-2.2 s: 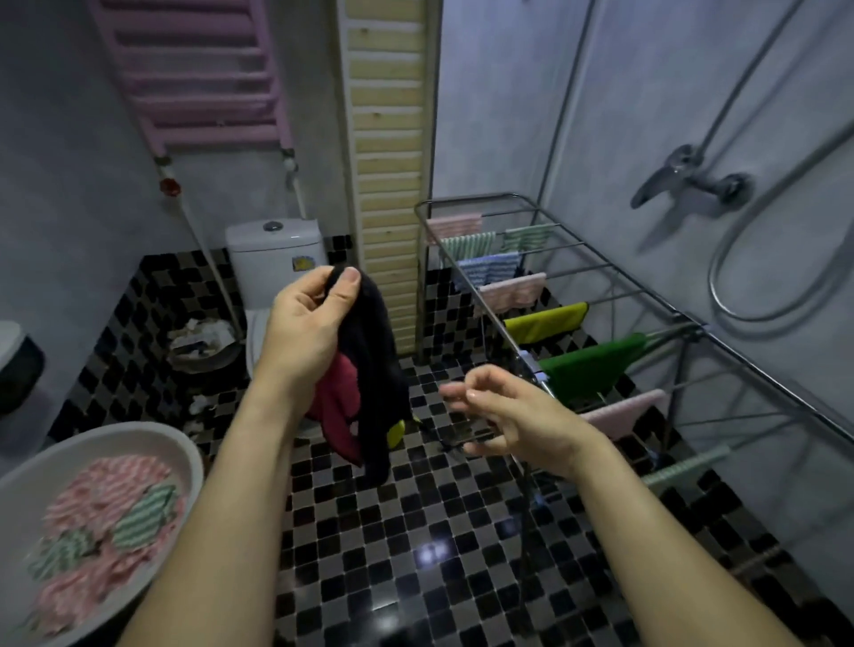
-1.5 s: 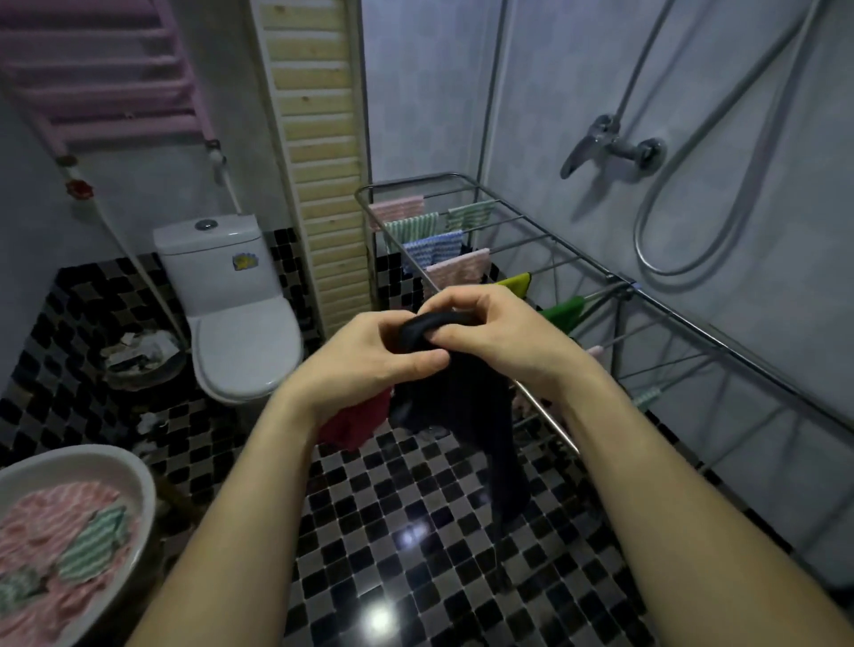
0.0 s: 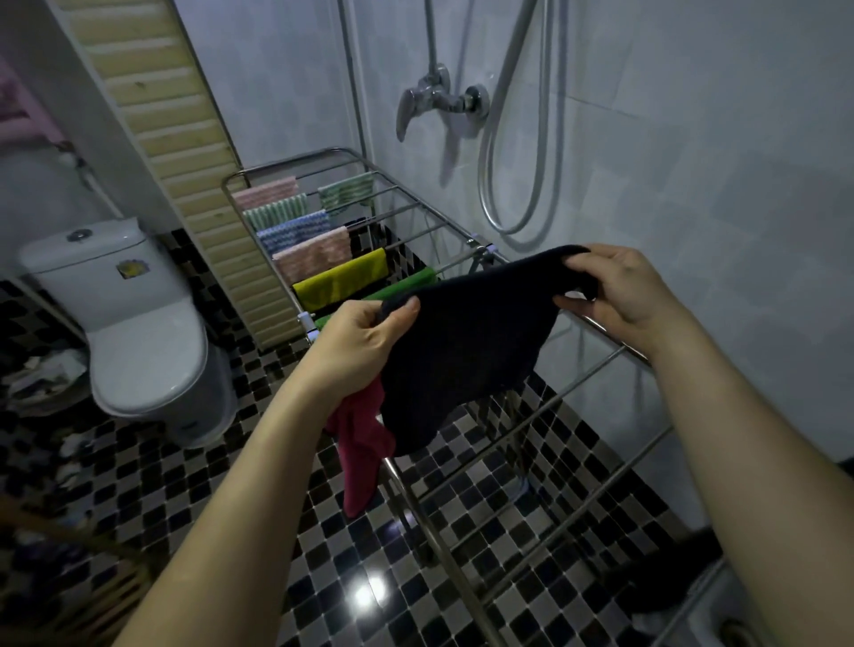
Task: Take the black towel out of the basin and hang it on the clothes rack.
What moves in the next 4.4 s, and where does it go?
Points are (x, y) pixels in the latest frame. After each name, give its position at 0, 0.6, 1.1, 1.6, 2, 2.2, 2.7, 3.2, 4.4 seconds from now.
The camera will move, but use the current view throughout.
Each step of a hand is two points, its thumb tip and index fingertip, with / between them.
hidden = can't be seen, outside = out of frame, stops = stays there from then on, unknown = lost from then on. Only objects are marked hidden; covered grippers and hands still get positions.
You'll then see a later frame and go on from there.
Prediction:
black and yellow towel: (470, 340) (531, 455) (490, 450) (493, 448) (510, 463) (507, 451) stops
black and magenta towel: (359, 440) (417, 578) (331, 535) (381, 534) (401, 559) (406, 558) (389, 566) (372, 533) (464, 443)
left hand: (424, 301)/(412, 349) (524, 525)/(505, 528) (441, 488)/(422, 488) (401, 464)/(405, 466) (441, 466)/(427, 469) (444, 481)/(430, 479) (435, 482)/(425, 483) (409, 472)/(418, 444) (433, 395)/(434, 398)
right hand: (561, 266)/(551, 263) (611, 431)/(588, 435) (540, 407)/(556, 403) (564, 410)/(568, 405) (561, 391)/(569, 400) (568, 386)/(572, 392) (574, 385)/(573, 384) (541, 373)/(544, 351) (445, 413)/(440, 393)

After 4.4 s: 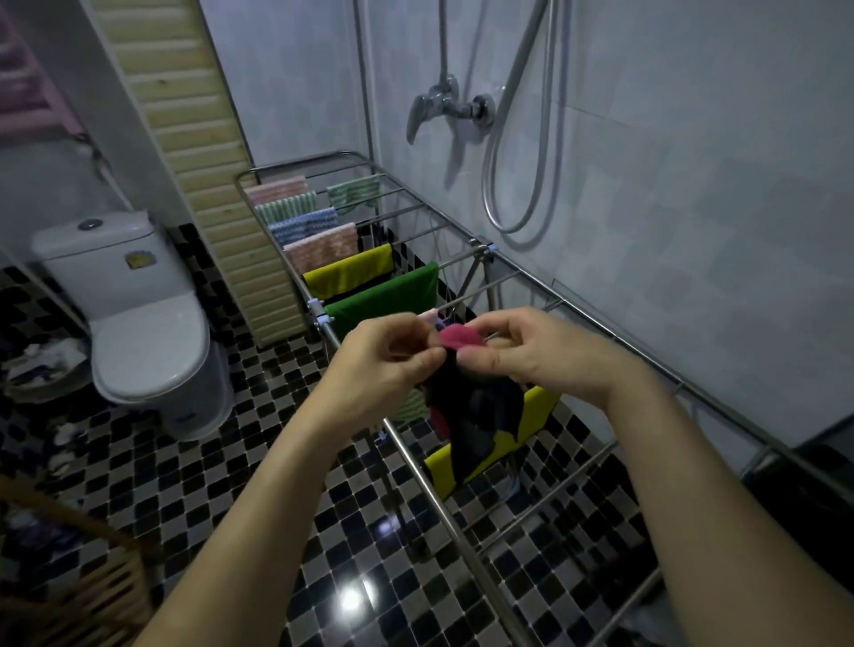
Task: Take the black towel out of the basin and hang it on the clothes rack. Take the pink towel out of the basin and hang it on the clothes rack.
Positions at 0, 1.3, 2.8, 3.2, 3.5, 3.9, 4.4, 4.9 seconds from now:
black and magenta towel: (470, 398) (580, 469) (541, 533) (531, 509) (535, 528) (535, 528) hidden hidden
left hand: (444, 349)/(445, 352) (533, 504)/(545, 514) (497, 543)/(474, 546) (493, 542)/(478, 534) (480, 509)/(465, 525) (351, 435)/(357, 453) (46, 435)/(68, 427) outside
right hand: (456, 360)/(450, 350) (634, 438)/(613, 438) (579, 460)/(572, 451) (578, 470)/(571, 457) (568, 449)/(555, 441) (410, 379)/(407, 395) (91, 352)/(78, 372) outside

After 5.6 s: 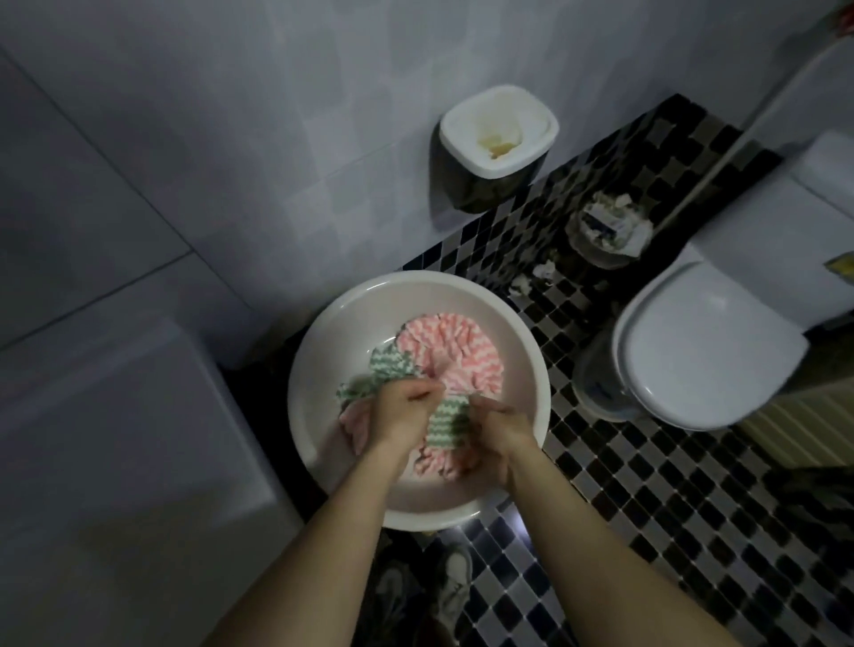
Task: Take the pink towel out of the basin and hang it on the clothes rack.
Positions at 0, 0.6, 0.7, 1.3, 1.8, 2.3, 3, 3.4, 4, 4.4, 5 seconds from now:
pink zigzag towel: hidden hidden hidden (401, 407) (430, 390) (563, 558) outside outside hidden hidden hidden
green zigzag towel: (450, 420) (486, 407) (481, 425) (441, 447) (472, 467) outside outside hidden hidden hidden hidden
pink zigzag towel: hidden hidden hidden (363, 443) (349, 446) (424, 618) outside hidden hidden hidden hidden
left hand: (440, 401)/(449, 390) (409, 425)/(403, 414) (425, 437)/(406, 421) (389, 380)/(397, 390) (379, 398)/(336, 394) (583, 535)/(568, 547) unknown
right hand: (467, 422)/(462, 401) (484, 399)/(496, 376) (472, 421)/(486, 387) (418, 446)/(432, 367) (504, 395)/(474, 446) outside outside unknown

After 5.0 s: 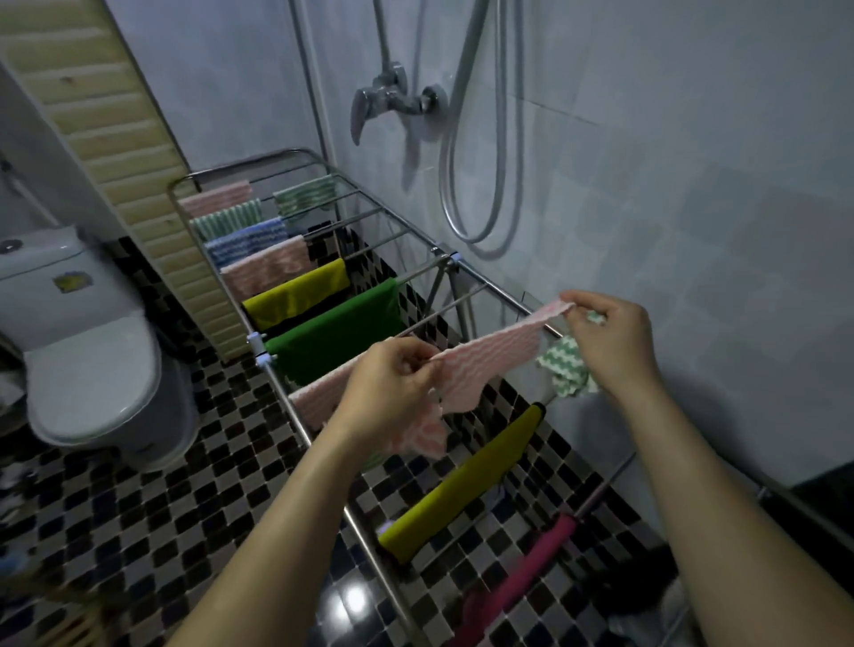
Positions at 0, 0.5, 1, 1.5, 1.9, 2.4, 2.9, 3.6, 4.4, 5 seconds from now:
pink zigzag towel: (491, 358) (478, 331) (491, 351) (490, 352) (493, 349) (478, 353) stops
green zigzag towel: (568, 363) (527, 344) (523, 363) (527, 348) (531, 345) (489, 343) (455, 389) (329, 327) (433, 299) (440, 318)
pink zigzag towel: (419, 434) (436, 375) (439, 402) (433, 398) (442, 399) (444, 377) (428, 388) (268, 393) (368, 329) (384, 322)
left hand: (437, 359)/(448, 362) (434, 326)/(442, 332) (462, 362)/(457, 367) (450, 349)/(447, 362) (463, 355)/(459, 357) (464, 328)/(467, 345) (458, 323)/(469, 325) (312, 327)/(309, 336) (390, 288)/(392, 300) (390, 287)/(395, 286)
right hand: (567, 307)/(560, 291) (525, 307)/(533, 276) (523, 315)/(529, 327) (528, 309)/(530, 309) (531, 311)/(529, 305) (501, 320)/(490, 310) (478, 350)/(465, 320) (357, 268)/(345, 275) (481, 266)/(478, 268) (474, 273)/(486, 260)

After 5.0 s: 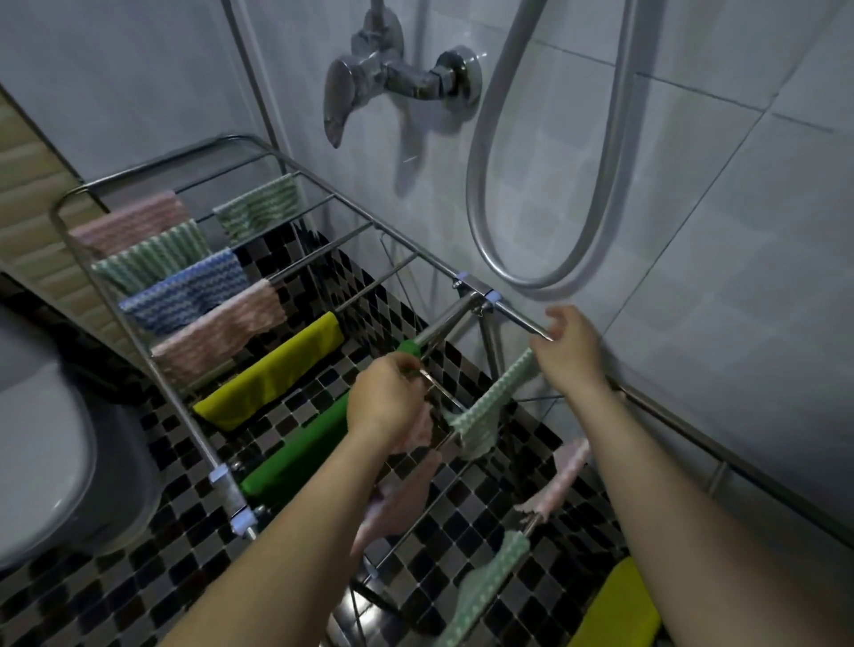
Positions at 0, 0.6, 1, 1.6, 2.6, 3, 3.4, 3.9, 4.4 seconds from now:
green zigzag towel: (491, 404) (500, 402) (501, 396) (499, 385) stops
pink zigzag towel: (416, 428) (432, 460) (429, 443) (360, 448) (196, 609) (267, 576) (367, 383) (437, 342) (429, 342)
left hand: (418, 372)/(423, 368) (458, 403)/(445, 424) (452, 390)/(451, 397) (370, 424)/(365, 393) (175, 517)/(188, 516) (97, 420)/(99, 434) (283, 331)/(296, 323) (382, 333)/(390, 346) (385, 350)/(373, 343)
right hand: (533, 333)/(543, 309) (538, 338)/(539, 347) (543, 333)/(539, 342) (394, 429)/(379, 405) (176, 608)/(262, 620) (313, 524)/(326, 519) (471, 340)/(459, 321) (476, 293)/(477, 295) (460, 305)/(465, 324)

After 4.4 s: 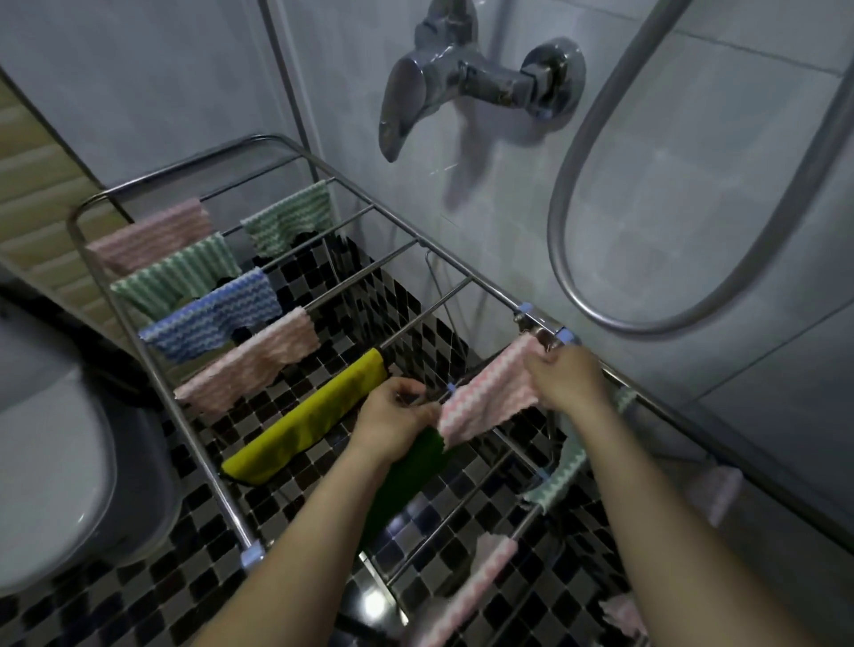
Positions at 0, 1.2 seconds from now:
left hand: (441, 403)/(426, 390) (445, 426)/(444, 415)
right hand: (527, 347)/(530, 368) (473, 403)/(480, 418)

